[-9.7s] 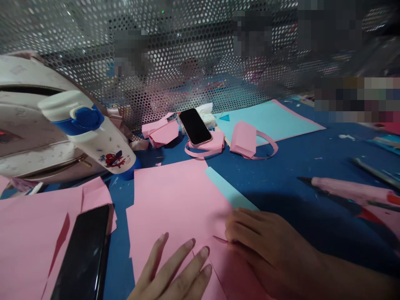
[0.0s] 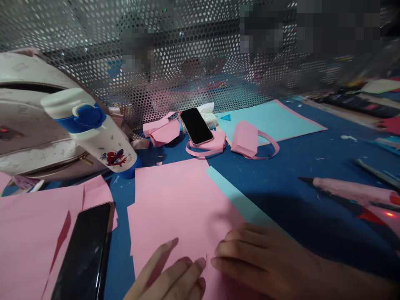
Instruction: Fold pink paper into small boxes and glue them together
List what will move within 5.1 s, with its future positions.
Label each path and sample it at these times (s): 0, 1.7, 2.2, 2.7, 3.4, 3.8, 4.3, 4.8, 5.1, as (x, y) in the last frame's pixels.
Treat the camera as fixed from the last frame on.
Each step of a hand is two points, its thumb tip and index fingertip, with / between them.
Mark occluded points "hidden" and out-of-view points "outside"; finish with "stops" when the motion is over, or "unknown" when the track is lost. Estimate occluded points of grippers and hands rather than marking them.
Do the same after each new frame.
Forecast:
pink folded paper box: (216, 285) (214, 289) (214, 290) outside outside outside outside outside outside
right hand: (236, 272)/(211, 264) (226, 284)/(205, 273) (224, 281)/(206, 273) (228, 294)/(208, 284) outside/(207, 297) outside/(199, 283) outside/(200, 276) (222, 294)/(201, 278) (227, 273)/(209, 265)

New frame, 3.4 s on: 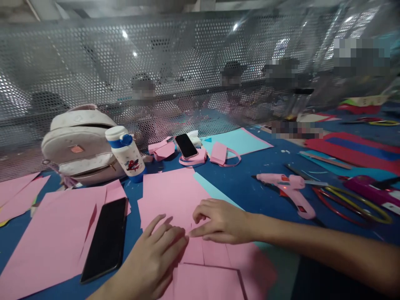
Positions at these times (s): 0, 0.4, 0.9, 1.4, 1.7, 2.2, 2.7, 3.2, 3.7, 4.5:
pink folded paper box: (206, 268) (205, 270) (205, 267) (204, 263) (203, 260) (205, 267) (209, 274) (211, 260) (230, 264) (227, 251)
left hand: (170, 255)/(192, 239) (171, 251)/(194, 238) (175, 247)/(192, 236) (176, 245)/(192, 234) (176, 243)/(190, 236) (174, 243)/(190, 240) (179, 242)/(190, 242) (192, 240)/(186, 235) (198, 238)/(205, 232) (198, 243)/(207, 224)
right hand: (203, 238)/(189, 236) (202, 243)/(184, 229) (199, 240)/(186, 230) (198, 235)/(186, 231) (200, 222)/(191, 224) (204, 210)/(211, 218) (214, 243)/(211, 227) (205, 221)/(205, 220) (209, 227)/(212, 227) (205, 221)/(207, 223)

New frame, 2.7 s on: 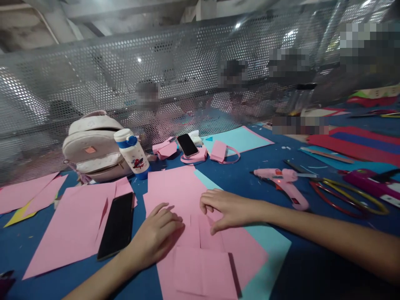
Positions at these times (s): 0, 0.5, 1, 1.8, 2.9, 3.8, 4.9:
pink folded paper box: (204, 254) (207, 244) (223, 247) (221, 236) (219, 235) (221, 239) (191, 219)
left hand: (178, 227)/(188, 227) (190, 227)/(186, 223) (196, 225)/(202, 220) (196, 230)/(204, 214) (186, 226)/(204, 213) (187, 226)/(202, 213) (181, 192)/(183, 183)
right hand: (210, 230)/(208, 216) (203, 211)/(203, 210) (205, 216)/(208, 216) (203, 211)/(204, 213) (204, 210)/(200, 212) (205, 213)/(205, 207) (197, 180)/(204, 185)

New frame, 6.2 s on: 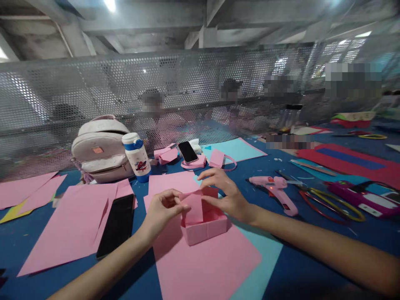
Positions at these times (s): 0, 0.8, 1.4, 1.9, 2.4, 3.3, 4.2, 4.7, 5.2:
left hand: (192, 206)/(184, 200) (191, 208)/(185, 204) (190, 209)/(185, 206) (189, 207)/(185, 204) (188, 204)/(183, 203) (188, 201)/(184, 204) (186, 201)/(186, 207) stops
right hand: (201, 196)/(201, 190) (185, 201)/(185, 199) (184, 201)/(184, 202) (184, 201)/(185, 201) (188, 203)/(187, 202) (187, 196)/(188, 198) (187, 193)/(189, 193) (187, 196)/(189, 199) (187, 190)/(191, 195)

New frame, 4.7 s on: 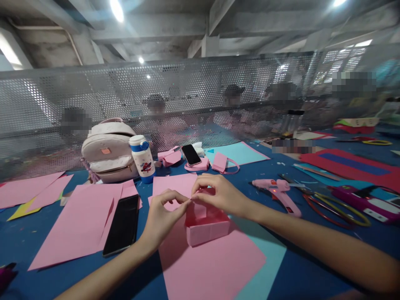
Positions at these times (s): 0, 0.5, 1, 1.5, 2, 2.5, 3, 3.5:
pink folded paper box: (207, 223) (206, 225) (206, 220) (198, 210) (189, 204) (192, 204) (188, 205) (187, 209)
left hand: (189, 201)/(190, 205) (189, 199)/(188, 207) (188, 197)/(188, 205) (184, 191)/(181, 199) (178, 188)/(177, 179) (181, 190)/(179, 189) (181, 193)/(179, 189) (183, 197)/(184, 201)
right hand: (192, 196)/(194, 199) (193, 190)/(196, 195) (194, 187)/(198, 192) (193, 187)/(191, 182) (195, 180)/(197, 180) (194, 181)/(197, 180) (193, 186)/(196, 184) (192, 194)/(196, 188)

